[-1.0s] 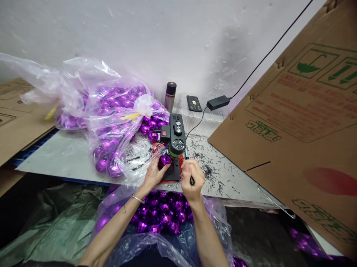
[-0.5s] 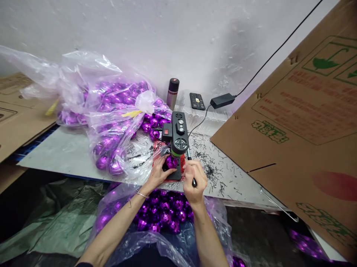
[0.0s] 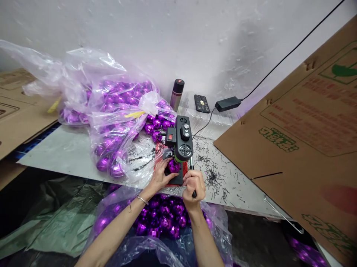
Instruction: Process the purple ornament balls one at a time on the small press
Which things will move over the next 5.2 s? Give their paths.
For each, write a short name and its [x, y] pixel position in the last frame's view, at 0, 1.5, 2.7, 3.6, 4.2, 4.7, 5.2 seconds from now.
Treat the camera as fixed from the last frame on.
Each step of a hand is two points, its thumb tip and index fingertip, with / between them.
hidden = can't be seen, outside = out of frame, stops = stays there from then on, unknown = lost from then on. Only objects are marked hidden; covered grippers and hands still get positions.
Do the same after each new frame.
purple faceted ornament ball: hidden [154, 138] [166, 165] [174, 168] stops
black press lever handle: [194, 188] [200, 185] [202, 183] [202, 184] [195, 188] stops
left hand: [177, 173]/[173, 158] [169, 208]/[169, 189] [168, 163]/[164, 156] [175, 171]/[171, 159] stops
right hand: [192, 179]/[184, 186] [195, 172]/[189, 186] [198, 168]/[192, 184] [197, 170]/[190, 182] [193, 177]/[185, 186] [192, 181]/[184, 187] [192, 182]/[184, 188]

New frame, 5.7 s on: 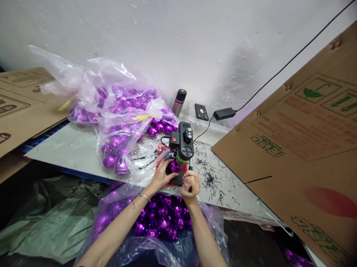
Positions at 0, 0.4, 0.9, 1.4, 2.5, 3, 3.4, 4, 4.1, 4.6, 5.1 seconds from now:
purple faceted ornament ball: [176, 167] [172, 177] hidden hidden hidden hidden hidden hidden hidden hidden hidden
purple faceted ornament ball: hidden hidden hidden [157, 133] [174, 167] [175, 167] [175, 168] [176, 167] [175, 169] [173, 167] hidden
black press lever handle: [190, 185] [205, 178] [201, 181] [201, 181] [205, 178] [199, 183] [195, 184] [195, 185] [192, 186] [206, 177] [200, 181]
left hand: [177, 173]/[174, 160] [176, 189]/[172, 172] [156, 137]/[158, 134] [158, 138]/[156, 131] [176, 172]/[171, 161] [177, 173]/[173, 161] [178, 173]/[173, 161] [178, 173]/[174, 161] [177, 173]/[173, 161] [175, 174]/[170, 161] [160, 206]/[158, 188]
right hand: [191, 178]/[184, 184] [201, 164]/[195, 179] [198, 169]/[192, 183] [197, 170]/[191, 182] [199, 166]/[193, 179] [195, 174]/[189, 182] [193, 178]/[186, 183] [192, 180]/[184, 184] [190, 180]/[183, 185] [203, 166]/[194, 178] [198, 169]/[191, 182]

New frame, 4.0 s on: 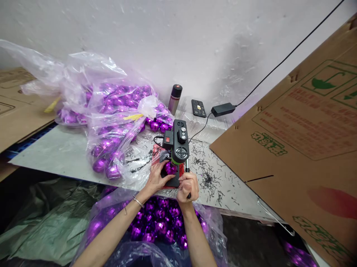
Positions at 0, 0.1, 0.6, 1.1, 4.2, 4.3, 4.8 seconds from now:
purple faceted ornament ball: hidden hidden hidden hidden [128, 165] [128, 165] [138, 181]
clear plastic bag of purple balls: [107, 119] [107, 119] [107, 119] [107, 119] [102, 124] stops
black press lever handle: [189, 191] [186, 192] [199, 184] [193, 188] [197, 178] stops
left hand: [173, 175]/[169, 162] [173, 175]/[169, 162] [171, 176]/[165, 163] [154, 211]/[153, 192] [90, 125]/[99, 112] [122, 146]/[134, 145] [144, 160]/[148, 149]
right hand: [186, 184]/[178, 189] [184, 184]/[177, 189] [196, 171]/[188, 184] [192, 174]/[184, 188] [115, 183]/[107, 173] [125, 178]/[119, 168] [130, 186]/[128, 175]

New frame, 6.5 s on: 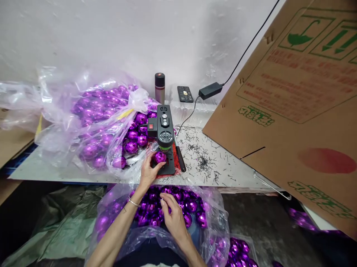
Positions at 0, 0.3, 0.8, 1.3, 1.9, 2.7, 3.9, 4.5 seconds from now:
purple faceted ornament ball: [160, 157] [164, 158] [165, 158] [165, 158] [165, 159] [165, 186] hidden hidden
purple faceted ornament ball: [142, 140] [142, 140] [142, 140] [142, 140] [142, 140] [142, 140] [145, 161] [161, 157]
black press lever handle: [181, 160] [181, 160] [181, 168] [179, 174] [180, 176] [183, 167] [181, 170] [180, 169]
left hand: [164, 161]/[157, 152] [168, 162]/[162, 152] [169, 162]/[162, 152] [168, 162]/[163, 152] [168, 163]/[163, 152] [169, 195]/[164, 177] [146, 161]/[142, 150] [164, 162]/[160, 151]
right hand: [163, 201]/[157, 196] [179, 188]/[175, 180] [174, 163]/[170, 166] [175, 170]/[170, 174] [177, 172]/[172, 174] [178, 155]/[173, 167] [177, 159]/[173, 172] [177, 159]/[170, 169]

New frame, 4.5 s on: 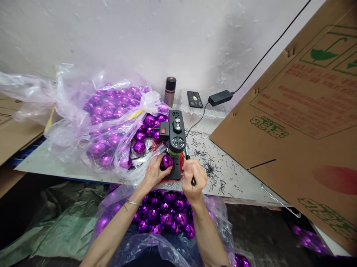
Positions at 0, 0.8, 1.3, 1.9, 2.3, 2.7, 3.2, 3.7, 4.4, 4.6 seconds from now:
purple faceted ornament ball: [139, 148] [139, 148] [139, 148] [139, 148] [139, 148] [139, 148] [139, 148] [145, 147] [169, 162] [171, 161]
black press lever handle: [192, 177] [193, 177] [190, 179] [188, 181] [187, 181] [197, 171] [192, 176] [193, 176] [197, 172] [195, 175]
left hand: [169, 166]/[166, 154] [173, 168]/[171, 156] [172, 168]/[171, 155] [172, 168]/[171, 155] [172, 167]/[170, 155] [173, 166]/[169, 153] [144, 162]/[140, 153] [150, 145]/[148, 142] [172, 167]/[167, 157] [172, 167]/[167, 156]
right hand: [188, 166]/[181, 175] [188, 166]/[182, 176] [187, 170]/[181, 179] [187, 175]/[180, 180] [185, 176]/[179, 180] [192, 160]/[184, 169] [190, 165]/[182, 176] [190, 163]/[182, 175] [192, 159]/[184, 170] [191, 163]/[183, 173]

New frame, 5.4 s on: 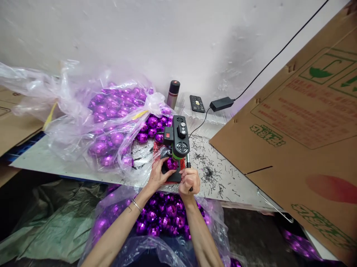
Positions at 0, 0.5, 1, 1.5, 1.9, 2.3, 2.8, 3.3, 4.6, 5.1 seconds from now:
purple faceted ornament ball: [172, 164] [170, 166] [166, 209] hidden hidden hidden hidden hidden hidden hidden
purple faceted ornament ball: [143, 137] [143, 137] [143, 137] [145, 139] [153, 156] [161, 161] [171, 164] [173, 164] [156, 202] hidden
black press lever handle: [190, 184] [194, 182] [196, 181] [195, 181] [198, 179] [202, 172] [200, 177] [192, 184] [195, 180] [195, 181]
left hand: [173, 169]/[169, 159] [174, 168]/[169, 158] [155, 171]/[152, 160] [148, 144]/[145, 133] [158, 156]/[156, 154] [163, 159]/[162, 155] [174, 168]/[169, 157] [174, 169]/[169, 157] [156, 154]/[153, 144] [161, 137]/[157, 136]
right hand: [190, 179]/[182, 183] [193, 172]/[185, 179] [193, 170]/[185, 180] [192, 170]/[186, 181] [194, 166]/[187, 178] [197, 158]/[193, 174] [196, 163]/[189, 175] [190, 176]/[182, 182] [193, 169]/[185, 179] [192, 170]/[184, 180]

